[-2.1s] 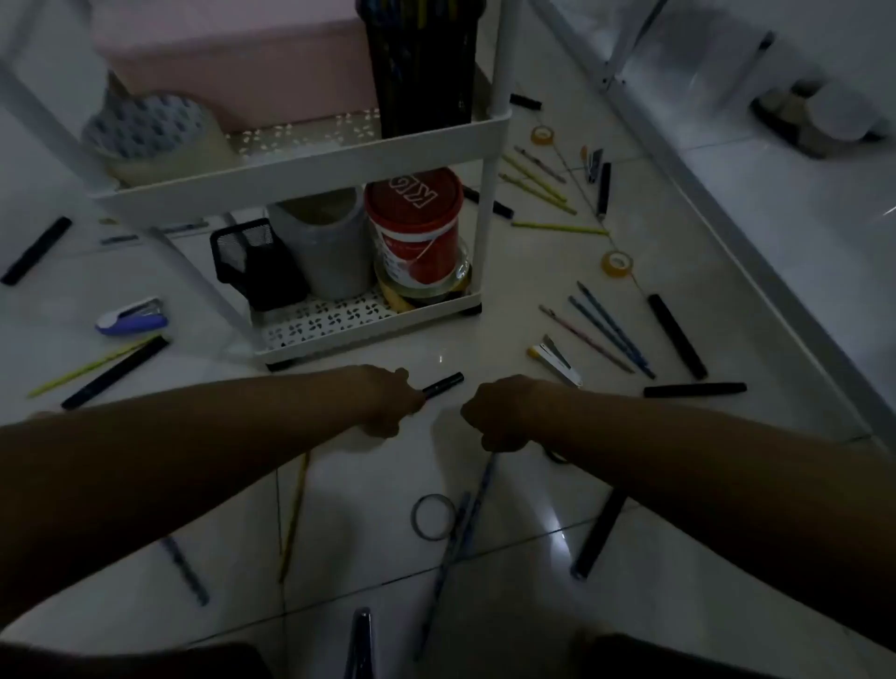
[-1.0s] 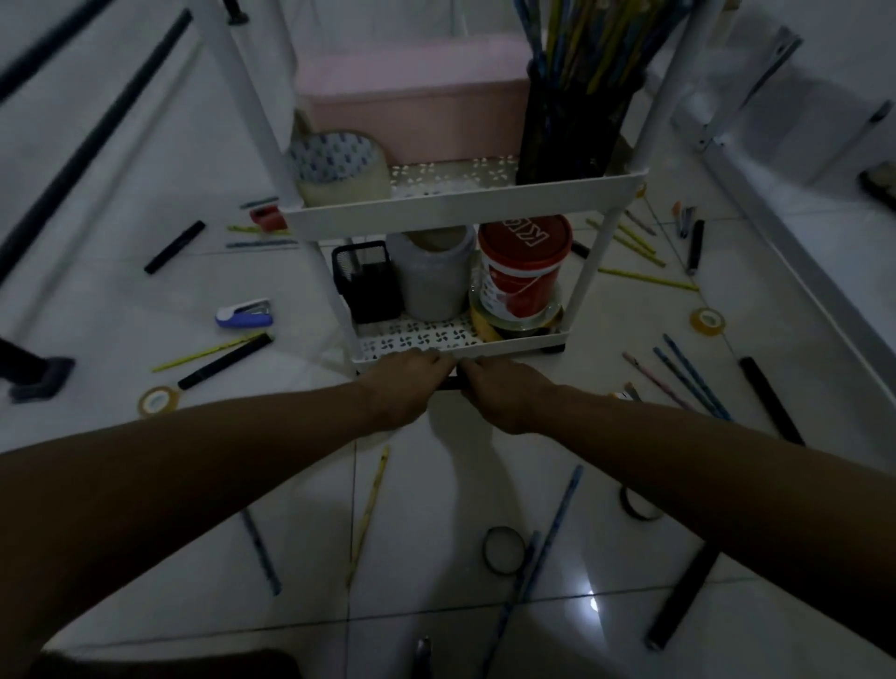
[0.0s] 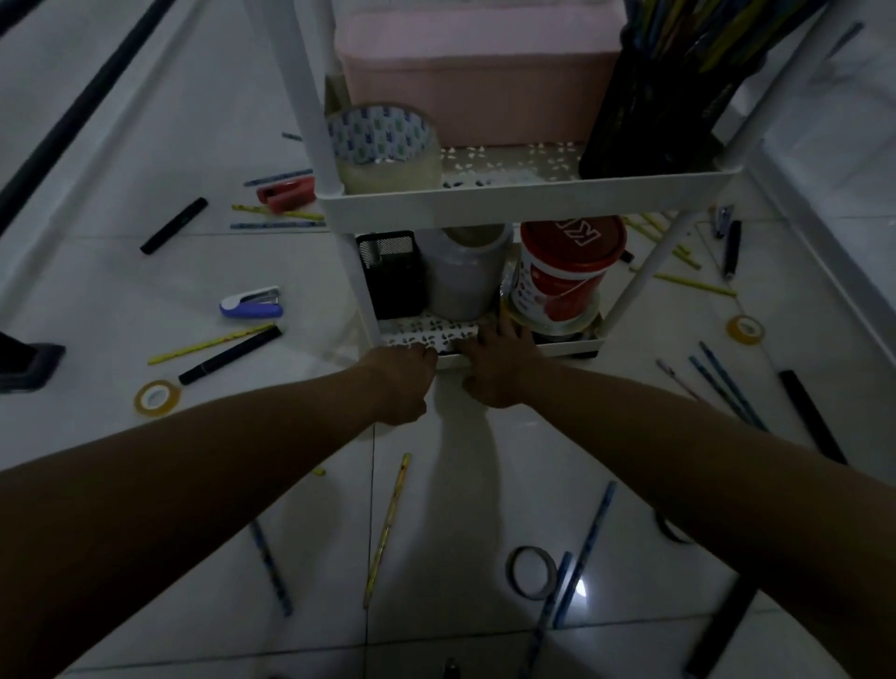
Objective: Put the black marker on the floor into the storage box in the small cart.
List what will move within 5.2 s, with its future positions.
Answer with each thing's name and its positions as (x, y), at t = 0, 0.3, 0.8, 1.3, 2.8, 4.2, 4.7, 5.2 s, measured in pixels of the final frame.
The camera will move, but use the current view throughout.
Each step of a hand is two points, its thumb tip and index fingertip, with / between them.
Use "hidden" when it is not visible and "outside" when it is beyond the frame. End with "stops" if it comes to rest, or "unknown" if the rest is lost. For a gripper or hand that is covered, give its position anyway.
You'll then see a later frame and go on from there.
black marker: (724, 624) (724, 624) (724, 624) (732, 616) (487, 342) (454, 344) (447, 347) (447, 347)
left hand: (426, 397)/(431, 342) (431, 395)/(438, 342) (530, 420)/(557, 355) (572, 467)/(604, 413) (487, 346)/(482, 341) (471, 373)/(455, 318) (563, 432)/(592, 391) (643, 502)/(668, 402)
right hand: (462, 378)/(456, 334) (481, 393)/(473, 325) (615, 494)/(599, 438) (698, 611)/(708, 543) (484, 421)/(490, 394) (539, 459)/(526, 431) (630, 483)/(625, 461) (756, 479)/(763, 434)

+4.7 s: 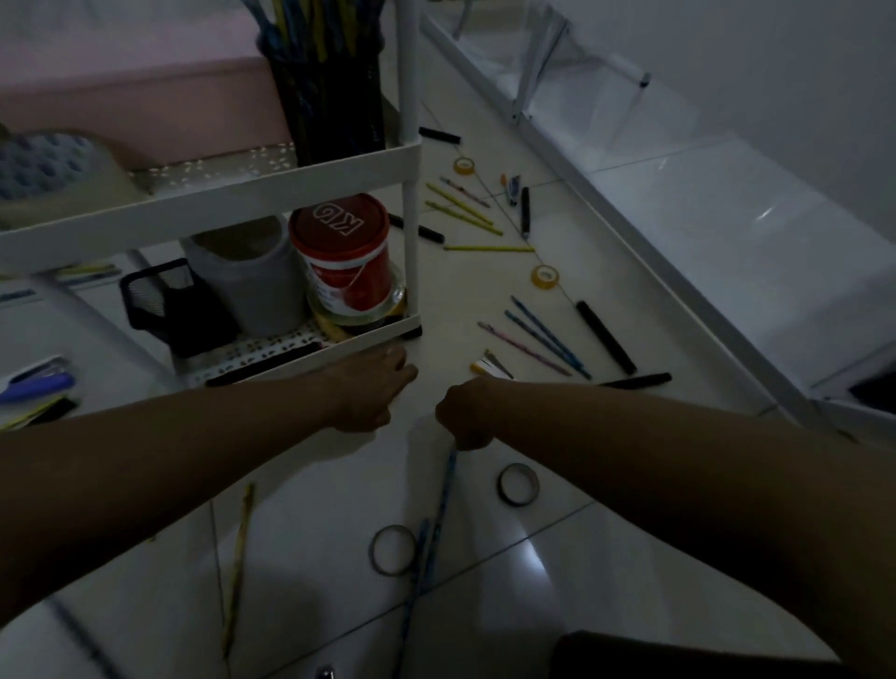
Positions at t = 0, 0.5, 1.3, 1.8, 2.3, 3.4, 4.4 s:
black marker: (633, 382) (633, 382) (578, 391) (358, 355) hidden (290, 351) hidden
left hand: (393, 411)/(413, 365) (481, 449)/(485, 355) (476, 411)/(472, 353) (342, 372)/(341, 361) (290, 357)/(273, 352) (289, 396)/(262, 318) (499, 376)/(472, 370)
right hand: (461, 436)/(459, 418) (564, 398)/(564, 359) (544, 356)/(544, 330) (367, 333)/(369, 348) (302, 325)/(307, 338) (336, 390)/(332, 372) (500, 322)/(522, 318)

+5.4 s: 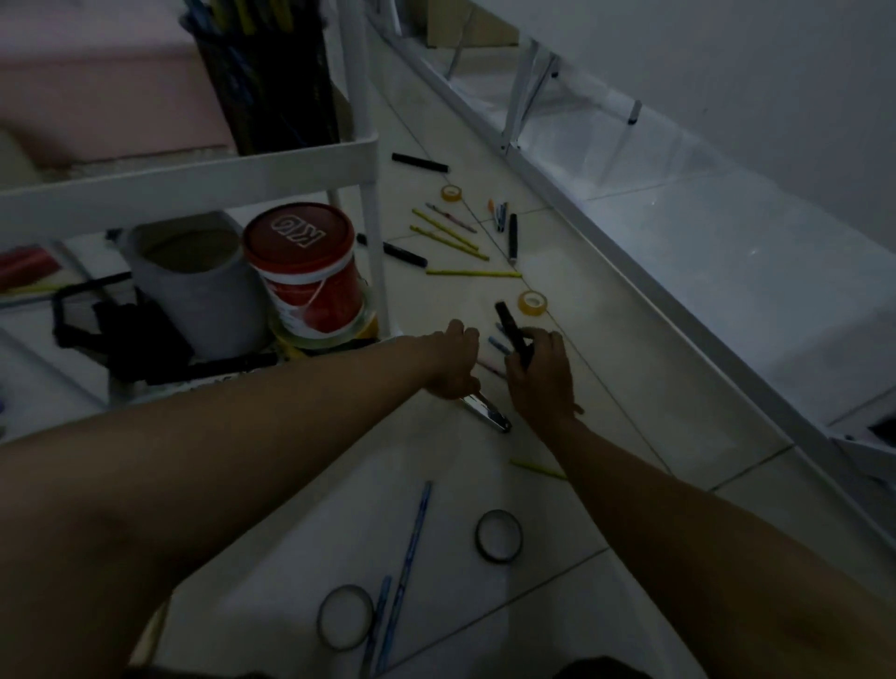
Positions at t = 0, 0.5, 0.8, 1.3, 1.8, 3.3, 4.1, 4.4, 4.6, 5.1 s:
black marker: (519, 344) (343, 348) (300, 321) (236, 361) (233, 376) hidden hidden hidden hidden hidden
black marker: hidden hidden hidden hidden hidden outside outside outside (15, 626) (178, 392)
left hand: (481, 384)/(470, 330) (334, 346)/(321, 340) (259, 355)/(259, 353) (185, 368)/(188, 356) (180, 378)/(181, 363) outside outside (28, 677)/(29, 646) (41, 600)/(27, 573) (53, 512)/(26, 472)
right hand: (515, 353)/(521, 336) (347, 339)/(374, 316) (288, 332)/(316, 293) (288, 382)/(287, 347) (286, 390)/(281, 358) outside outside (78, 667)/outside (76, 593)/(115, 602) (213, 397)/(213, 380)

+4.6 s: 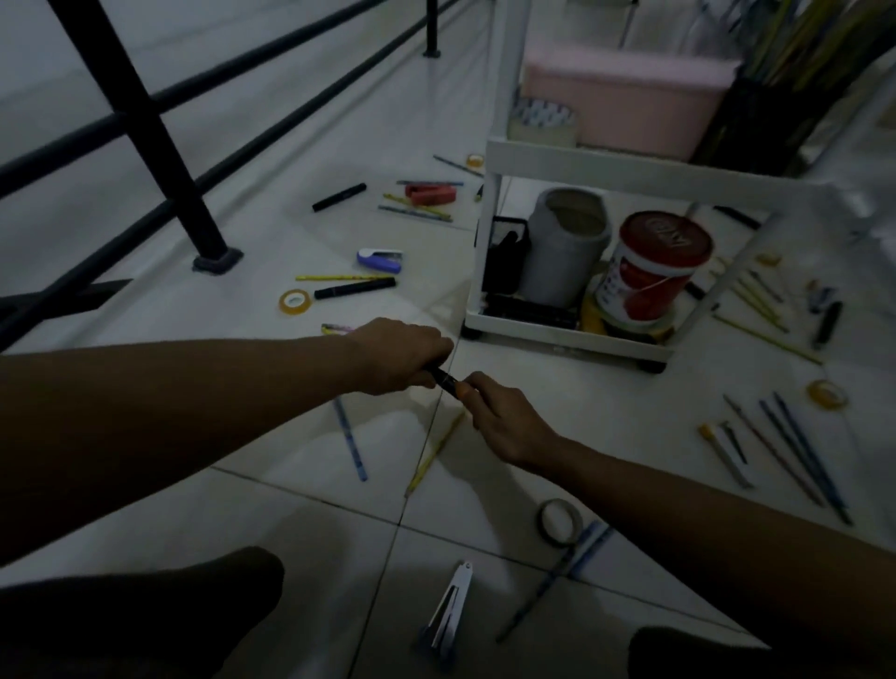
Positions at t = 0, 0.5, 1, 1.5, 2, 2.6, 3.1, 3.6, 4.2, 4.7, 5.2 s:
black marker: (444, 379) (523, 307) (522, 308) (523, 305) hidden hidden hidden hidden hidden hidden hidden
black marker: (354, 288) (354, 288) (354, 288) (354, 288) (354, 288) (364, 302) (425, 311) (496, 292) (534, 309) (521, 307) (533, 305)
left hand: (438, 378)/(436, 360) (430, 340)/(422, 311) (414, 345)/(417, 327) (403, 340)/(411, 328) (396, 320)/(388, 290) (371, 308)/(375, 290) (434, 307)/(426, 293) (493, 310)/(494, 288) (472, 358)/(465, 293) (450, 358)/(443, 300) (386, 309)/(382, 295)
right hand: (460, 384)/(462, 404) (535, 322)/(537, 312) (522, 331)/(529, 318) (520, 340)/(527, 326) (455, 380)/(449, 357) (434, 368)/(433, 350) (457, 353)/(458, 333) (500, 317)/(501, 312) (571, 326)/(559, 302) (540, 318)/(545, 309) (412, 355)/(415, 345)

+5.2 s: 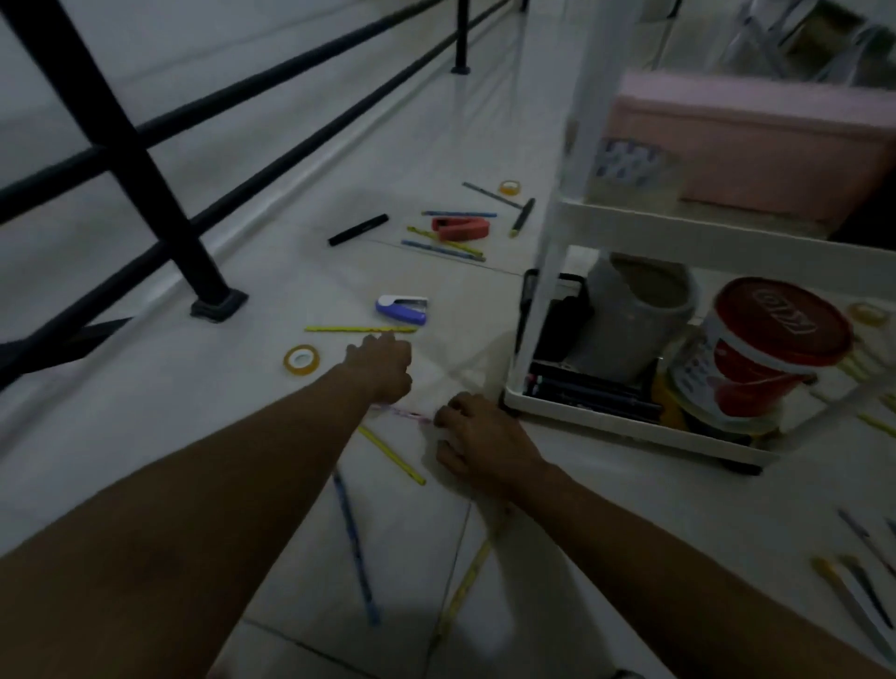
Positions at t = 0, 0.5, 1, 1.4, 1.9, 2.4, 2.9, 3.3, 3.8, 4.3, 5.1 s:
black marker: (358, 230) (358, 230) (358, 230) (359, 226) (376, 243) (394, 274) (404, 332) (464, 428) (598, 400) (592, 381) (579, 387)
left hand: (408, 377)/(404, 357) (378, 331)/(376, 311) (369, 262)/(361, 247) (373, 258)/(357, 222) (358, 256)/(358, 223) (365, 282)/(365, 262) (384, 330)/(380, 318) (449, 432)/(454, 410) (542, 469)/(562, 393) (528, 478)/(545, 412) (538, 474)/(554, 406)
right hand: (439, 445)/(443, 427) (410, 366)/(430, 347) (388, 351)/(426, 301) (387, 350)/(422, 300) (387, 349)/(427, 300) (387, 357)/(432, 306) (407, 392)/(423, 329) (466, 442)/(473, 398) (649, 420)/(658, 395) (627, 401)/(611, 364) (571, 410)/(587, 370)

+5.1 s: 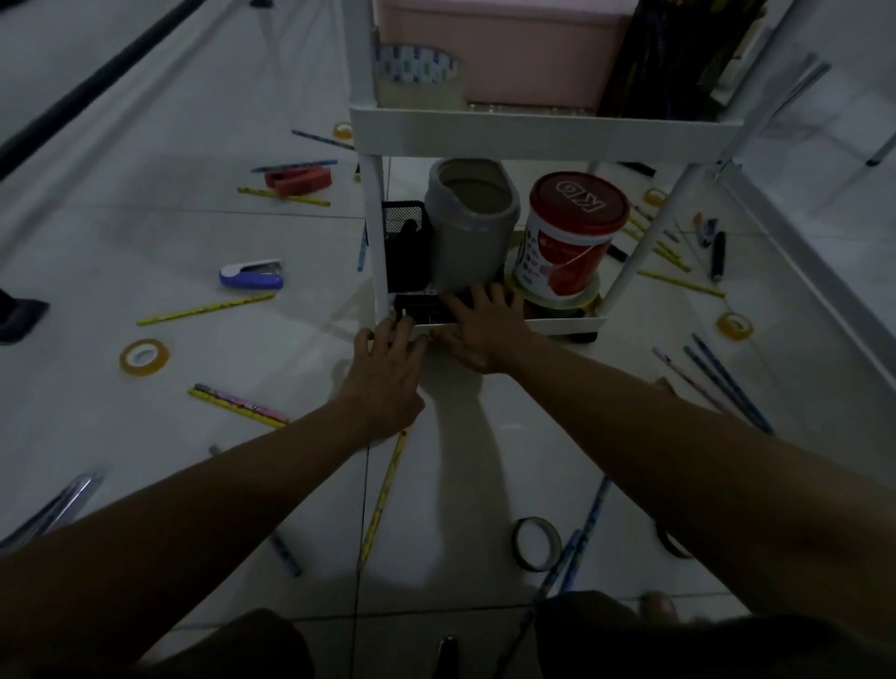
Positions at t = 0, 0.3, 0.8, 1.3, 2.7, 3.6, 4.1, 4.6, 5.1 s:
black marker: (717, 256) (717, 256) (717, 256) (717, 256) (728, 256) (796, 314) (728, 337) (584, 334) (479, 312)
left hand: (423, 392)/(423, 328) (407, 396)/(417, 347) (524, 360)/(559, 328) (647, 362)/(666, 337) (724, 275)/(716, 268) (759, 327)/(757, 331) (676, 372)/(674, 344) (477, 361)/(475, 336) (435, 360)/(429, 311)
right hand: (438, 327)/(446, 289) (449, 327)/(461, 289) (566, 338)/(568, 322) (693, 369)/(699, 362) (759, 354)/(769, 355) (807, 332)/(779, 344) (722, 341)/(722, 338) (595, 341)/(592, 328) (539, 317)/(520, 304)

